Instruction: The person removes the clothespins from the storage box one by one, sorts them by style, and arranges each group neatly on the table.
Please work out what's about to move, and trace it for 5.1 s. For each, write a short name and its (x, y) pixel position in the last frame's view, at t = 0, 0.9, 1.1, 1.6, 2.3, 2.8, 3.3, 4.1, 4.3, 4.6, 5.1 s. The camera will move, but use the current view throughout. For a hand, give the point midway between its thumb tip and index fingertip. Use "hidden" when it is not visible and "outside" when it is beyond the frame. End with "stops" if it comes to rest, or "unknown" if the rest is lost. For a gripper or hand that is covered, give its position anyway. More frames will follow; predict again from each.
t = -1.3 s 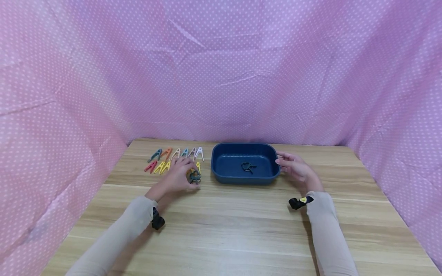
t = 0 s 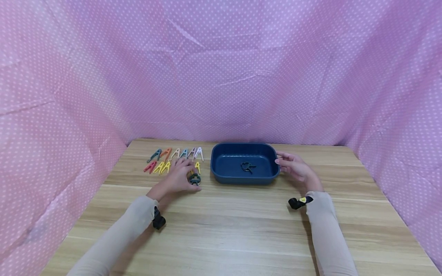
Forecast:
left hand: (197, 184) (197, 184) (197, 184) (199, 173) (220, 158) (242, 157) (252, 163) stops

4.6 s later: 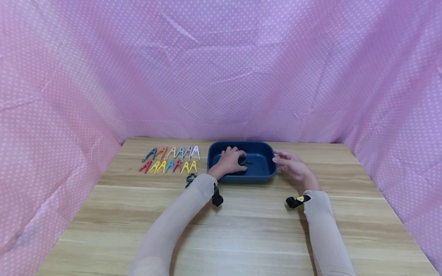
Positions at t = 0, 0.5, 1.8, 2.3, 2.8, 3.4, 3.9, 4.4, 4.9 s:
dark green round-jawed clip: (243, 161) (244, 161) (242, 162) (243, 160) (243, 160) (235, 157) (228, 157) (219, 156) (207, 155)
left hand: (247, 163) (248, 164) (242, 165) (244, 164) (243, 163) (233, 159) (224, 160) (216, 158) (204, 158)

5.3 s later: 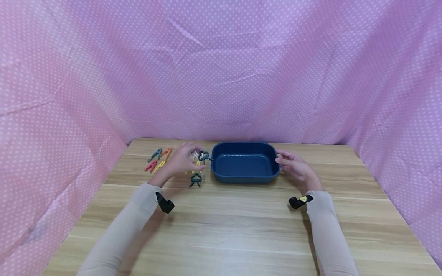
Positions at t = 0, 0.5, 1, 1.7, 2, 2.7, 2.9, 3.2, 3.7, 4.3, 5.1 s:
dark green round-jawed clip: (204, 156) (200, 161) (194, 165) (187, 170) (185, 171) (181, 176) (182, 178) (182, 180) stops
left hand: (201, 159) (196, 164) (190, 169) (183, 173) (182, 174) (177, 180) (178, 180) (178, 181) (179, 182) (180, 182) (181, 185)

